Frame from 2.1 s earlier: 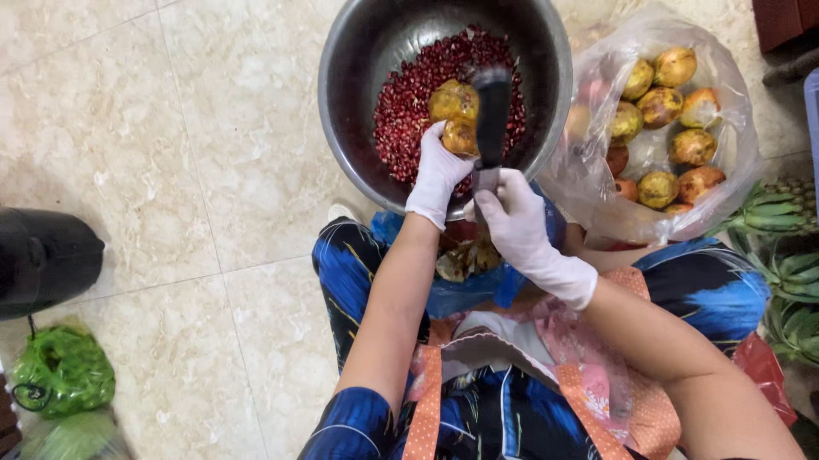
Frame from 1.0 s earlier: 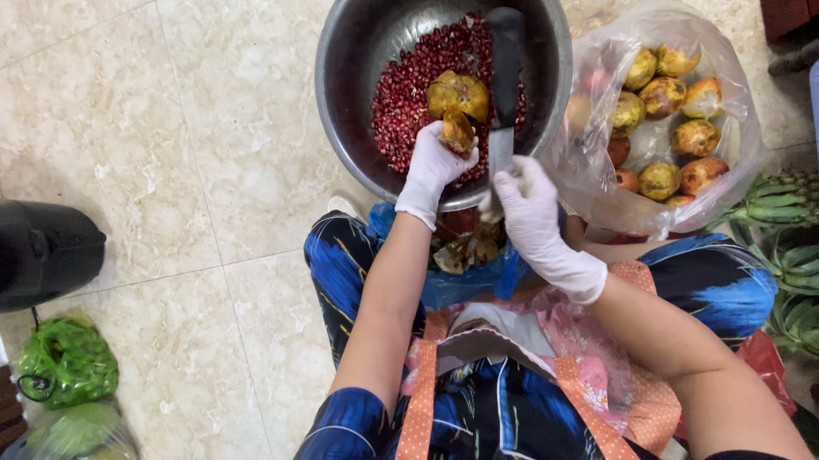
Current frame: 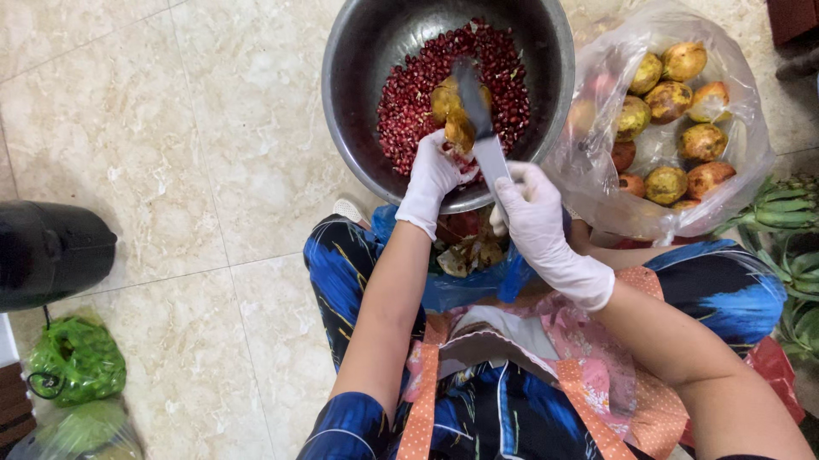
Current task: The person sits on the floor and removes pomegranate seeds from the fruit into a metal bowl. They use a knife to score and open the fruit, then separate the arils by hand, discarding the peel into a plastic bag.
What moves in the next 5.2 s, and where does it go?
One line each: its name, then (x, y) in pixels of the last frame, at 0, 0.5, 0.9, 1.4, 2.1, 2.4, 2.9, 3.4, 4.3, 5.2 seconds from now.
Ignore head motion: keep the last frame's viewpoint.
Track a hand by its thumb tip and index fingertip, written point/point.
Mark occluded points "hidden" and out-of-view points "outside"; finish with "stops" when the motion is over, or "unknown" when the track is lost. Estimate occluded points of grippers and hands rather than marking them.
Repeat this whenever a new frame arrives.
black-handled knife: (485, 135) (490, 135) (477, 144) (491, 134) (476, 146) (464, 152) (465, 158) (511, 131) (495, 138) (481, 152)
left hand: (449, 124)/(460, 128) (447, 113)/(455, 116) (442, 116)/(455, 107) (450, 137)/(439, 103) (440, 114)/(457, 103) (436, 113)/(456, 104) (437, 119)/(458, 111) (436, 119)/(453, 107) (449, 115)/(465, 110) (448, 114)/(460, 113)
right hand: (498, 180)/(495, 174) (514, 163)/(510, 153) (497, 174)/(494, 177) (506, 166)/(505, 174) (489, 186)/(485, 189) (480, 193)/(476, 197) (482, 200)/(480, 208) (496, 180)/(495, 183) (490, 195)/(486, 195) (497, 184)/(489, 189)

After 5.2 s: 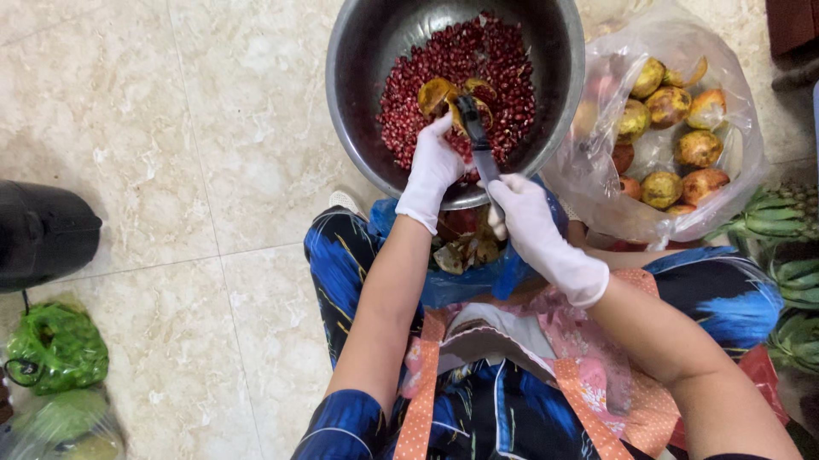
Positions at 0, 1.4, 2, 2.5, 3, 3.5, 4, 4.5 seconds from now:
black-handled knife: (481, 149) (470, 145) (485, 134) (501, 113) (476, 138) (473, 160) (485, 144) (516, 116)
left hand: (448, 110)/(460, 109) (429, 123)/(448, 102) (452, 115)/(458, 111) (447, 107)/(457, 106) (447, 113)/(464, 106) (443, 115)/(453, 109) (461, 122)/(463, 95) (447, 106)/(457, 113)
right hand: (495, 183)/(487, 187) (487, 179)/(484, 187) (504, 168)/(500, 172) (496, 177)/(495, 171) (484, 193)/(483, 186) (486, 196)/(483, 201) (496, 192)/(493, 193) (510, 174)/(506, 174)

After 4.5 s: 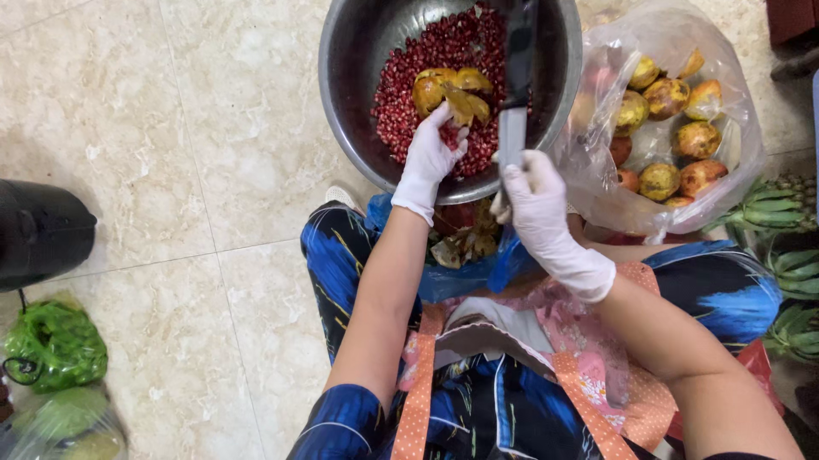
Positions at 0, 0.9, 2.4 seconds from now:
split yellow pomegranate: (452, 95) (437, 109) (445, 96)
black-handled knife: (514, 107) (484, 127) (468, 148)
left hand: (445, 98)/(455, 106) (431, 106)/(438, 103) (441, 102)/(453, 100)
right hand: (508, 167)/(505, 167) (507, 158)/(501, 161) (486, 195)/(482, 193)

